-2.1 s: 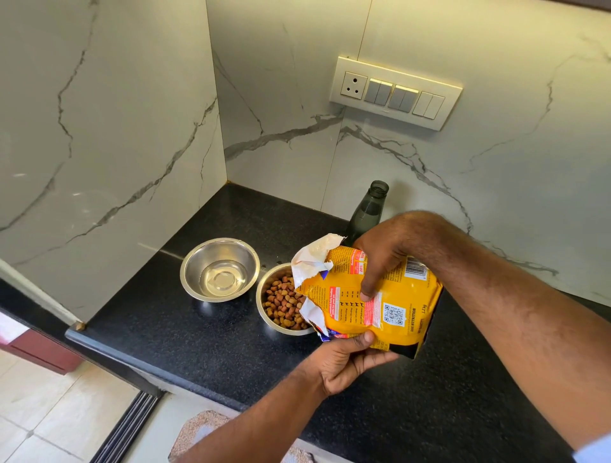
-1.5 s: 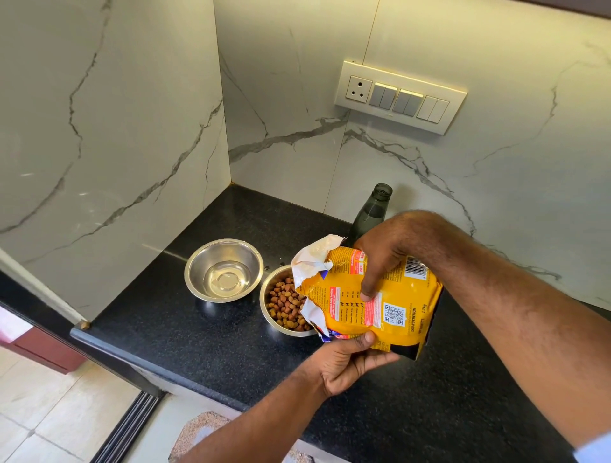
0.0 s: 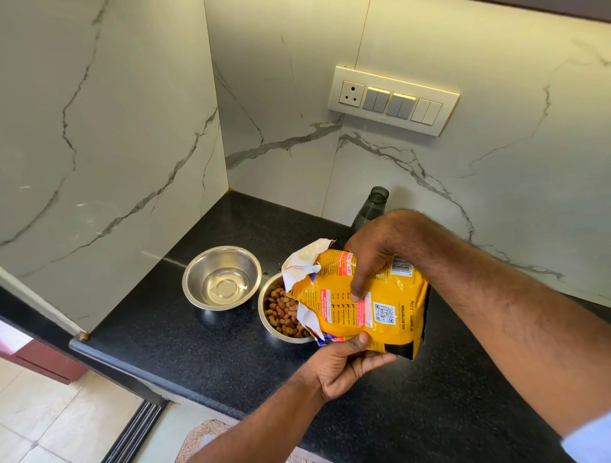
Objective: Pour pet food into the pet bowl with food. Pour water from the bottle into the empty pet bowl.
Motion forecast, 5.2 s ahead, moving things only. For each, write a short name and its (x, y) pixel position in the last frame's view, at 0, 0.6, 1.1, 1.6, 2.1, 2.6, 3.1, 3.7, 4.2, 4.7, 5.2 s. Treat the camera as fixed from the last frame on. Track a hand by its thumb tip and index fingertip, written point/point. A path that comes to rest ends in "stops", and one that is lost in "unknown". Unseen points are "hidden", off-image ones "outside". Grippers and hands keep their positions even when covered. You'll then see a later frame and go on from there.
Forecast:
yellow pet food bag: (357, 299) (364, 303) (383, 316) (388, 326) (405, 313) (416, 309) (412, 303) (425, 295) (416, 291) stops
left hand: (381, 347)/(377, 320) (379, 346)/(376, 324) (385, 359)/(382, 336) (387, 373)/(380, 342) (392, 353)/(390, 302) (389, 325)/(398, 292) (385, 315)/(391, 283) (371, 304)/(375, 263) (339, 255)/(331, 226) (306, 233)/(296, 214) (306, 223)/(301, 210)

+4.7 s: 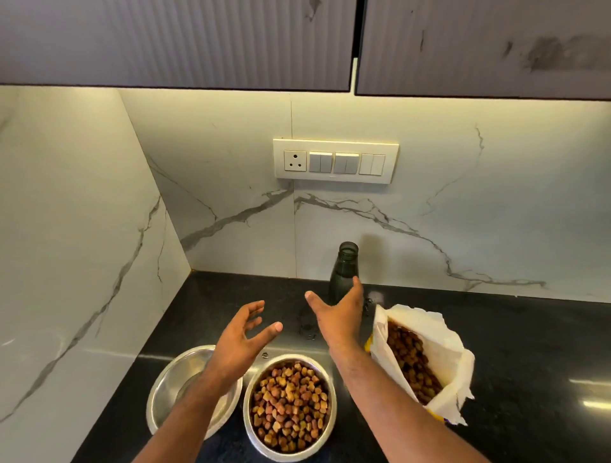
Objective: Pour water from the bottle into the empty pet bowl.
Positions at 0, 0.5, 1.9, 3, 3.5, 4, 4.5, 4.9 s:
green water bottle: (344, 273) (344, 278) (288, 296) (240, 332) (247, 334) (245, 335) (247, 331) (250, 326)
left hand: (279, 325)/(265, 299) (278, 307)/(271, 288) (221, 322)/(213, 298) (183, 447)/(137, 409) (187, 439)/(152, 392) (187, 438)/(150, 387) stops
right hand: (307, 291)/(354, 273) (318, 284)/(365, 279) (268, 324)/(291, 279) (252, 363)/(231, 313) (260, 353)/(233, 311) (262, 347)/(228, 313) (266, 342)/(231, 309) (269, 337)/(234, 306)

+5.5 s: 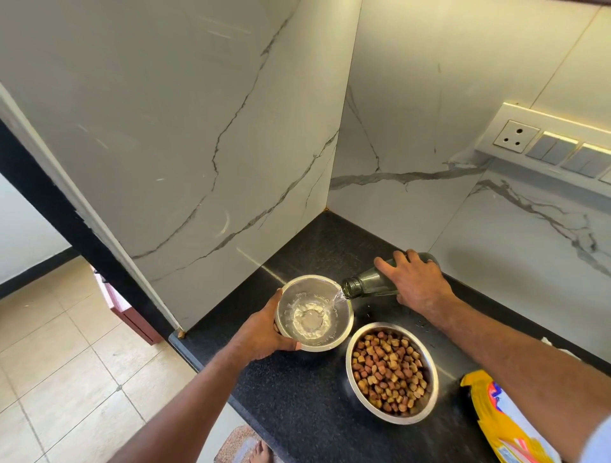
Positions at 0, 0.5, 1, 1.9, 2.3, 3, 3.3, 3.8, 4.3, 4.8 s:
green water bottle: (382, 280) (383, 276) (383, 275) (385, 272) stops
right hand: (396, 300)/(376, 256) (397, 297)/(377, 253) (399, 296)/(378, 252) (398, 296)/(378, 250) (400, 296)/(377, 250) (400, 292)/(377, 247) (401, 294)/(378, 248) (408, 297)/(381, 252) (408, 297)/(381, 250) (408, 292)/(381, 248)

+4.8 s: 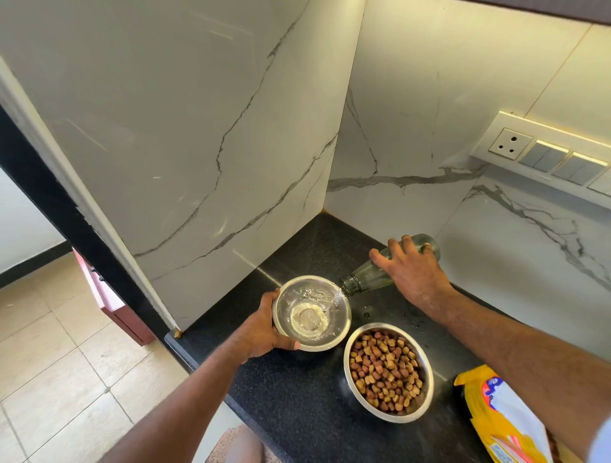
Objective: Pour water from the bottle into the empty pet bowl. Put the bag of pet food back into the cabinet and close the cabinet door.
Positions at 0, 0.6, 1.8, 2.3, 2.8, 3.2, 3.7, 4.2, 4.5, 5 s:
green water bottle: (384, 269) (382, 270) (378, 281) (373, 289) (406, 270) (443, 276) (442, 280) stops
left hand: (300, 348)/(279, 292) (300, 347)/(279, 292) (300, 347)/(281, 294) (302, 295)/(287, 270) (342, 266)/(337, 248) (380, 260)/(379, 244) (384, 258)/(384, 244) (402, 252)/(402, 235) (424, 237)/(426, 211) (575, 136)/(569, 38)
right hand: (405, 293)/(379, 250) (402, 291)/(377, 248) (392, 303)/(371, 258) (381, 311)/(368, 265) (389, 291)/(417, 252) (418, 280)/(458, 268) (417, 281)/(459, 277) (432, 265)/(493, 267) (462, 249)/(547, 242) outside

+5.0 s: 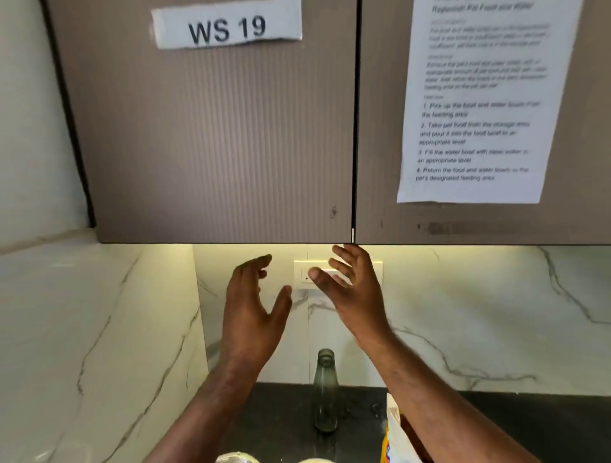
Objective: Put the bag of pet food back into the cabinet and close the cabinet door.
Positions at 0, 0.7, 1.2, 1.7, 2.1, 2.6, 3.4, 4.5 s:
yellow pet food bag: (399, 434) (399, 434) (399, 434) (399, 434) (399, 434) (399, 434) (399, 434) (426, 446)
brown cabinet door labeled WS 19: (215, 122) (208, 22) outside outside outside (39, 103) stops
left hand: (291, 287)/(266, 256) (255, 277)/(217, 217) (186, 286)/(142, 197) (87, 340)/outside outside (10, 350)/(44, 317) (321, 235)/(289, 203) outside/(400, 424)
right hand: (313, 273)/(337, 246) (328, 227)/(334, 239) (287, 233)/(313, 244) outside unknown

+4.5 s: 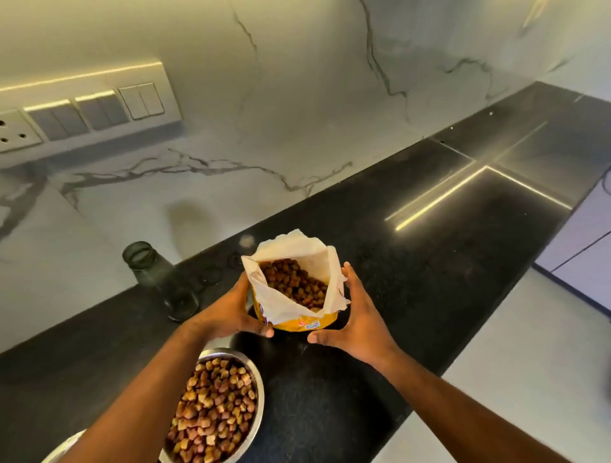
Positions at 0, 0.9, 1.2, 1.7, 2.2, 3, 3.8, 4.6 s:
yellow pet food bag: (296, 284) (287, 277) (258, 266) hidden hidden hidden hidden hidden
left hand: (274, 339)/(264, 271) (276, 306)/(266, 274) (223, 326)/(210, 272) unknown
right hand: (307, 338)/(345, 261) (305, 327)/(314, 272) (298, 331)/(293, 256) unknown

